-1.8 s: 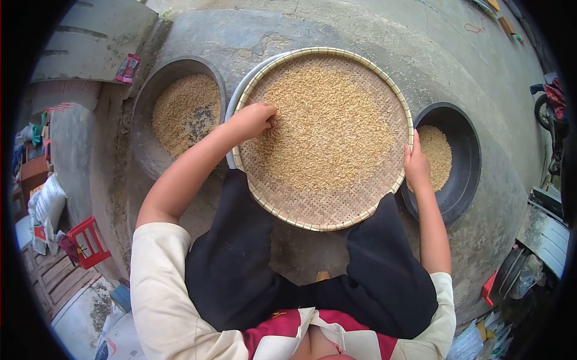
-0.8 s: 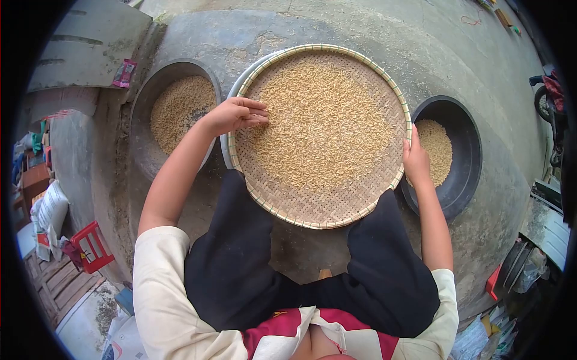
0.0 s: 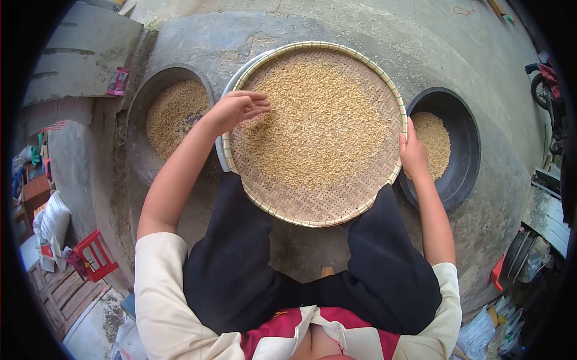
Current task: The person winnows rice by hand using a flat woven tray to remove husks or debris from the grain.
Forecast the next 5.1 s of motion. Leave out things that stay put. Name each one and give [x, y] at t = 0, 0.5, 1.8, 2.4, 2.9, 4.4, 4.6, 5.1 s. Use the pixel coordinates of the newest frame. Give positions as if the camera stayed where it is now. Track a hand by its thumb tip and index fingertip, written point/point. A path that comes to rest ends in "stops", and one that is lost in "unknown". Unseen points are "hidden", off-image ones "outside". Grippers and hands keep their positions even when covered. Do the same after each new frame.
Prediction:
left hand: [259, 106]/[273, 99] [286, 73]/[287, 64] [259, 147]/[277, 140] [381, 108]/[397, 129] [285, 132]/[283, 129] [275, 122]/[291, 139] [277, 120]/[294, 140] [401, 137]/[396, 116]

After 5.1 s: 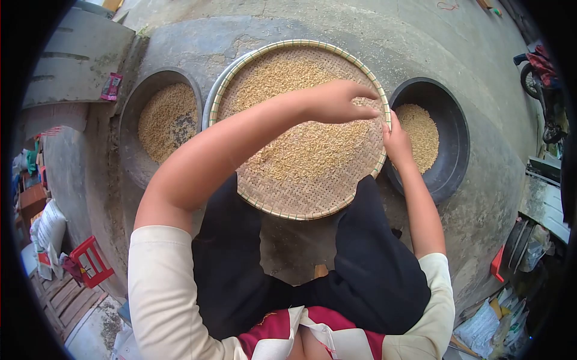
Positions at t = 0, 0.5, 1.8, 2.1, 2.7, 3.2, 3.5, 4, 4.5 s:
left hand: [377, 117]/[373, 100] [273, 163]/[270, 146] [266, 146]/[277, 140] [267, 146]/[276, 139] [397, 116]/[396, 111] [255, 150]/[251, 142] [254, 172]/[250, 155] [252, 158]/[254, 153] [252, 137]/[266, 127]

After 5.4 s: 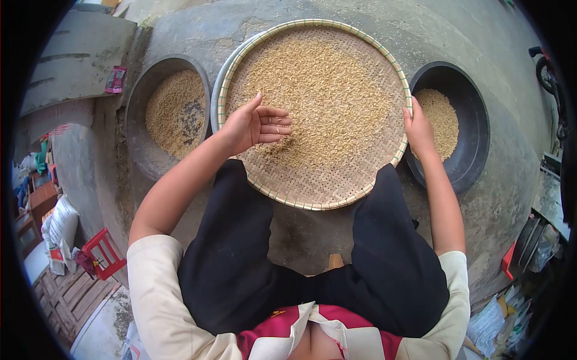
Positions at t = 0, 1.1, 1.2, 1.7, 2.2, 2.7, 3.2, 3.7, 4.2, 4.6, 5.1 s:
left hand: [263, 96]/[286, 114] [298, 140]/[291, 125] [297, 145]/[291, 127] [286, 125]/[294, 124] [277, 116]/[293, 116] [271, 117]/[288, 116] [298, 97]/[311, 114] [353, 81]/[346, 81] [243, 123]/[240, 111] [263, 131]/[253, 118] [248, 121]/[261, 116]

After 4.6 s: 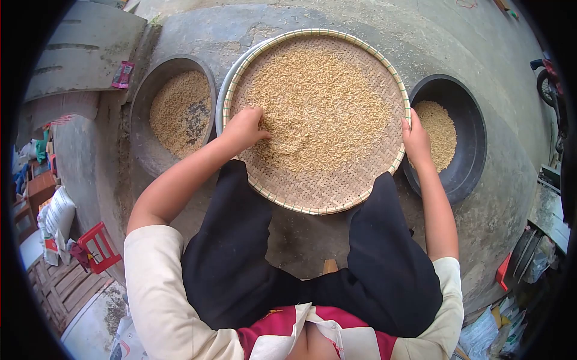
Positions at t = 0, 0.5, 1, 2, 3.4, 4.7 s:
left hand: [266, 135]/[257, 122] [252, 125]/[265, 121] [252, 114]/[272, 119] [272, 134]/[268, 122] [264, 109]/[274, 116] [250, 119]/[246, 107]

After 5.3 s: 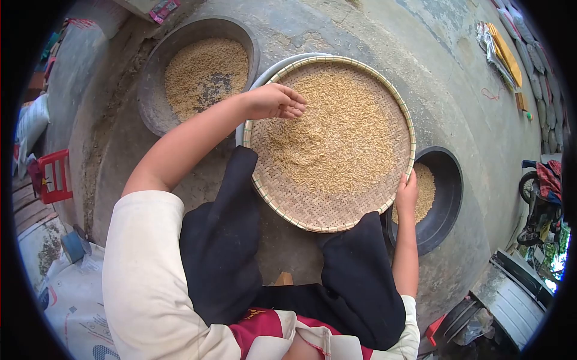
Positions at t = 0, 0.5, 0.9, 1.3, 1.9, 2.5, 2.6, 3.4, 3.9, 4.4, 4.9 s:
left hand: [293, 103]/[302, 103] [336, 102]/[344, 109] [392, 106]/[382, 93] [333, 89]/[325, 75] [330, 78]/[337, 79] [392, 78]/[393, 104] [440, 111]/[430, 133] [300, 98]/[301, 85] [299, 93]/[301, 91] [341, 86]/[347, 102] [338, 93]/[338, 88]

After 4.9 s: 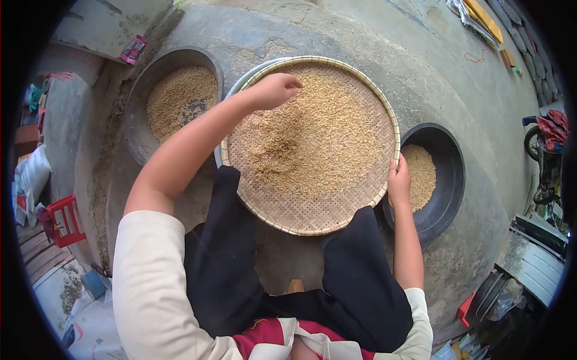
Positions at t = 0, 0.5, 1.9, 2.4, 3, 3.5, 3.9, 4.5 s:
left hand: [297, 94]/[299, 89] [257, 121]/[263, 109] [263, 114]/[271, 111] [267, 106]/[274, 112] [358, 108]/[362, 128] [284, 89]/[286, 87] [253, 116]/[254, 108] [252, 120]/[259, 113]

